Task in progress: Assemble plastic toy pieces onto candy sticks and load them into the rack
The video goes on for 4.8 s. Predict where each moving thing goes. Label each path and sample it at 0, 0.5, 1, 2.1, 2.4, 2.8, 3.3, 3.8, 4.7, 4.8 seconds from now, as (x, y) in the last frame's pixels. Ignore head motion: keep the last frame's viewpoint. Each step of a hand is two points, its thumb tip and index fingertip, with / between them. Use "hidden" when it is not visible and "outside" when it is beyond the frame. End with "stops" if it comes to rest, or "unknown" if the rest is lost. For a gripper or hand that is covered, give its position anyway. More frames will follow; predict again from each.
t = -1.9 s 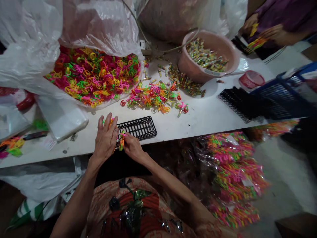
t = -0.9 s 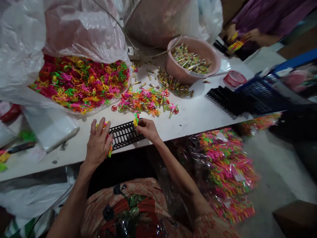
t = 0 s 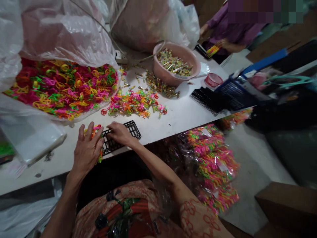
pink-red toy on candy stick: hidden (144, 116) (119, 135) hidden hidden hidden hidden hidden hidden hidden
yellow toy on candy stick: hidden hidden hidden hidden (136, 117) (114, 129) (106, 138) hidden hidden hidden
orange, pink and green toy on candy stick: hidden hidden hidden hidden hidden hidden hidden (117, 124) (124, 141) (122, 142)
left hand: (102, 139)/(104, 127) (104, 138)/(105, 127) (103, 137)/(105, 125) (106, 141)/(104, 128) (106, 141)/(105, 127) (106, 142)/(105, 126) (105, 141)/(107, 128) (105, 143)/(109, 129) (66, 143)/(86, 123) (75, 140)/(86, 123)
right hand: (111, 132)/(108, 129) (148, 118)/(147, 119) (114, 141)/(117, 141) (136, 114)/(134, 114) (136, 119)/(136, 120) (113, 135)/(113, 135) (108, 135)/(105, 133) (124, 125)/(120, 125) (115, 147)/(116, 146) (114, 147)/(115, 147)

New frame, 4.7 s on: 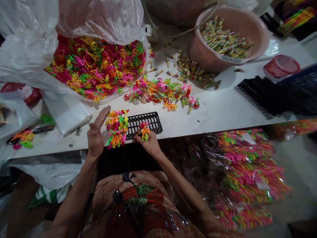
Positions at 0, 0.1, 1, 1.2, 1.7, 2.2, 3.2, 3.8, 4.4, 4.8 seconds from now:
orange-yellow toy on candy stick: hidden hidden (169, 105) (170, 105) (149, 115) (131, 116) hidden hidden hidden hidden
pink-green toy on candy stick: hidden hidden hidden hidden hidden hidden (184, 107) (137, 133) hidden hidden
left hand: (93, 125)/(110, 107) (100, 123)/(110, 108) (126, 130)/(131, 118) (127, 128)/(133, 117) (125, 126)/(128, 112) (127, 126)/(130, 114) stops
right hand: (135, 135)/(136, 135) (134, 135)/(135, 135) (171, 106)/(165, 103) (176, 101)/(172, 102) (143, 122)/(144, 120) (130, 118)/(129, 119) (177, 117)/(177, 117) (133, 134)/(133, 137) unknown

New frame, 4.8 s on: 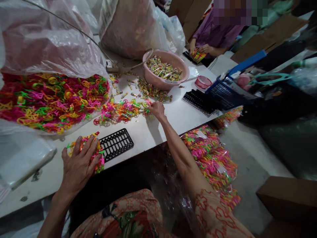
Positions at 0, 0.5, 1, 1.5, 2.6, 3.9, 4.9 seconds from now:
pink-yellow toy on candy stick: (148, 106) (107, 133) (97, 136) hidden hidden hidden hidden
orange-pink toy on candy stick: hidden hidden hidden hidden (125, 119) (114, 131) hidden
right hand: (151, 108)/(149, 109) (105, 140)/(106, 139) (102, 142)/(100, 140) (152, 121)/(151, 123) (122, 126)/(119, 128) (107, 137)/(111, 135) (110, 118)/(109, 118)

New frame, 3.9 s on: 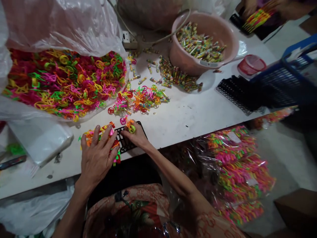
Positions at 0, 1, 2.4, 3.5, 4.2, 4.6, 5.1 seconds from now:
bright pink toy on candy stick: hidden hidden hidden (124, 123) (131, 122) (128, 133) (123, 127)
left hand: (115, 145)/(119, 131) (115, 144)/(119, 130) (116, 144)/(120, 128) (118, 142)/(120, 125) (119, 140)/(114, 121) (114, 138)/(115, 124) (105, 140)/(109, 121)
right hand: (121, 131)/(126, 129) (125, 109)/(124, 109) (126, 147)/(126, 150) (126, 128)/(128, 127) (127, 128)/(127, 129) (122, 140)/(127, 139) (122, 130)/(124, 131)

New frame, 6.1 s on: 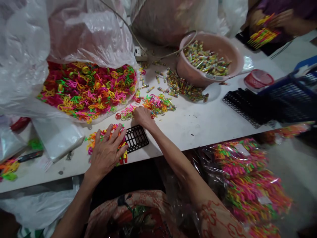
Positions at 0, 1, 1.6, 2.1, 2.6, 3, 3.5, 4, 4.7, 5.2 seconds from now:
pink toy with red wheel on candy stick: hidden (128, 116) (130, 115) (132, 126) hidden hidden hidden hidden hidden hidden
orange and magenta toy on candy stick: hidden hidden hidden hidden hidden (149, 113) (139, 140) (140, 142) (141, 138) (143, 140)
right hand: (136, 112)/(135, 111) (130, 151)/(128, 152) (133, 118)/(134, 118) (127, 130)/(127, 132) (153, 114)/(152, 113) (151, 116)/(151, 116) (135, 144)/(137, 144) (136, 144)/(137, 146) (137, 141)/(138, 145) (136, 140)/(141, 144)

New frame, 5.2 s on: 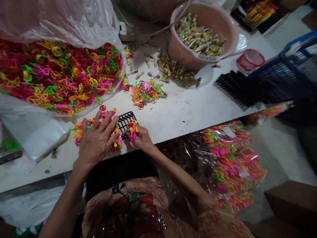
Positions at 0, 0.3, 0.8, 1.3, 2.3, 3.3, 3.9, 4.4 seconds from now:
orange and magenta toy on candy stick: (133, 130) (130, 132) (131, 136) (124, 136) hidden hidden hidden hidden
orange toy with red wheel on candy stick: hidden hidden hidden hidden hidden (140, 100) (140, 100) (139, 110)
left hand: (118, 132)/(119, 115) (118, 132)/(119, 116) (118, 132)/(119, 115) (118, 132)/(119, 115) (119, 129)/(120, 115) (116, 130)/(121, 113) (117, 129)/(123, 115) (118, 125)/(122, 110)
right hand: (126, 131)/(132, 135) (125, 134)/(129, 136) (126, 136)/(126, 140) (124, 137)/(122, 136) (131, 121)/(129, 120) (120, 120)/(123, 122) (140, 106)/(137, 106) (144, 115)/(142, 113)

